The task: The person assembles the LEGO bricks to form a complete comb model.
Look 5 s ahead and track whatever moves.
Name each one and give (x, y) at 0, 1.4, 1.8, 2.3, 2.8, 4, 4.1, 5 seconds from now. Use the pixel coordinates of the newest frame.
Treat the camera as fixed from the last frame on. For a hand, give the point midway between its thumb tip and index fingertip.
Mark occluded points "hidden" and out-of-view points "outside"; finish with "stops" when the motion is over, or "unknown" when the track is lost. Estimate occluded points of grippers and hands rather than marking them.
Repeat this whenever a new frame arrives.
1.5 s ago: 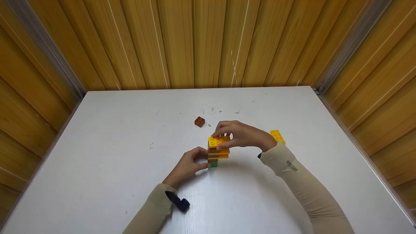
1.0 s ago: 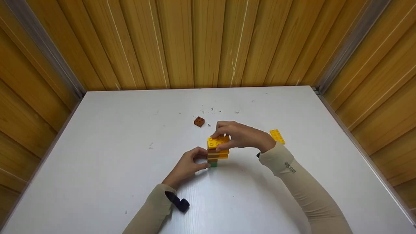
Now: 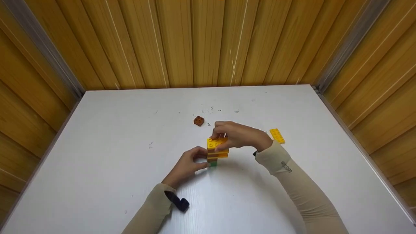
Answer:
brown square LEGO brick: (199, 121) (199, 121) (199, 121) (199, 121) (199, 121) (201, 122) (202, 123) (213, 124)
right hand: (219, 149) (211, 129) (211, 121) (213, 120) (207, 122) (203, 126) (204, 126) (215, 127)

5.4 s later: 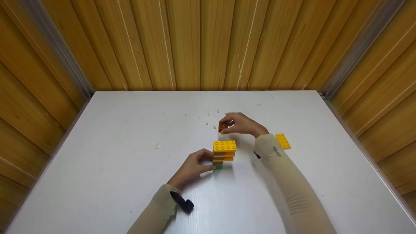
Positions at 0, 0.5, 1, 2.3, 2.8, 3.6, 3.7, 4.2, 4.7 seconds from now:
brown square LEGO brick: (222, 127) (224, 128) (226, 131) (221, 141) stops
right hand: (223, 131) (225, 133) (226, 135) (221, 147) stops

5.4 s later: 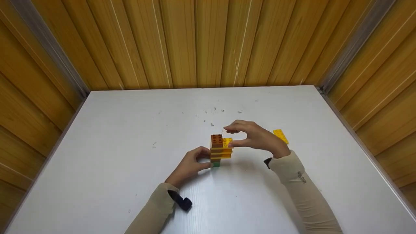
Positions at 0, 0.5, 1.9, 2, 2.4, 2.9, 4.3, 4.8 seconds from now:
yellow flat LEGO plate: (281, 136) hidden (280, 136) (280, 135) (277, 135) (274, 135) (259, 136) (252, 135)
right hand: (230, 141) (251, 133) (283, 138) (282, 138) (280, 138) (277, 139) (263, 138) (254, 139)

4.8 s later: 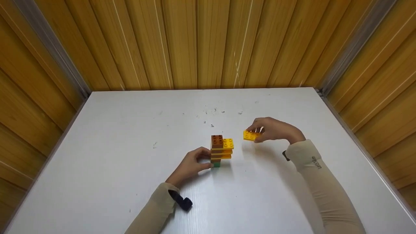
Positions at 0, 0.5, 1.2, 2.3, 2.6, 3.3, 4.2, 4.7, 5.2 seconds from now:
yellow flat LEGO plate: (252, 136) (244, 133) (233, 132) (222, 137) stops
right hand: (255, 140) (246, 137) (236, 136) (225, 141) stops

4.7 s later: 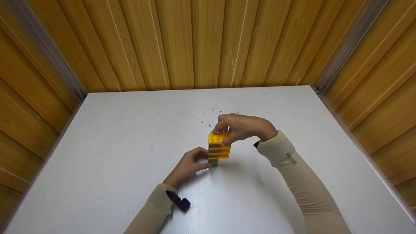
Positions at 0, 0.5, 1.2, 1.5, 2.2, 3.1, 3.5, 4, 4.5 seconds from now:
LEGO comb assembly with green base: (216, 153) (216, 153) (216, 150) (216, 148) (215, 142) (214, 134) stops
brown square LEGO brick: (214, 146) (214, 146) (214, 143) (214, 140) (213, 130) (213, 117) (213, 115) (212, 115) (212, 119)
yellow flat LEGO plate: (219, 138) (219, 138) (218, 135) (218, 132) (217, 123) (217, 112) (217, 110) (216, 111) (215, 116)
left hand: (214, 162) (214, 162) (214, 160) (213, 157) (213, 150) (213, 141) (213, 139) stops
right hand: (222, 142) (221, 141) (222, 139) (221, 136) (225, 124) (227, 129) stops

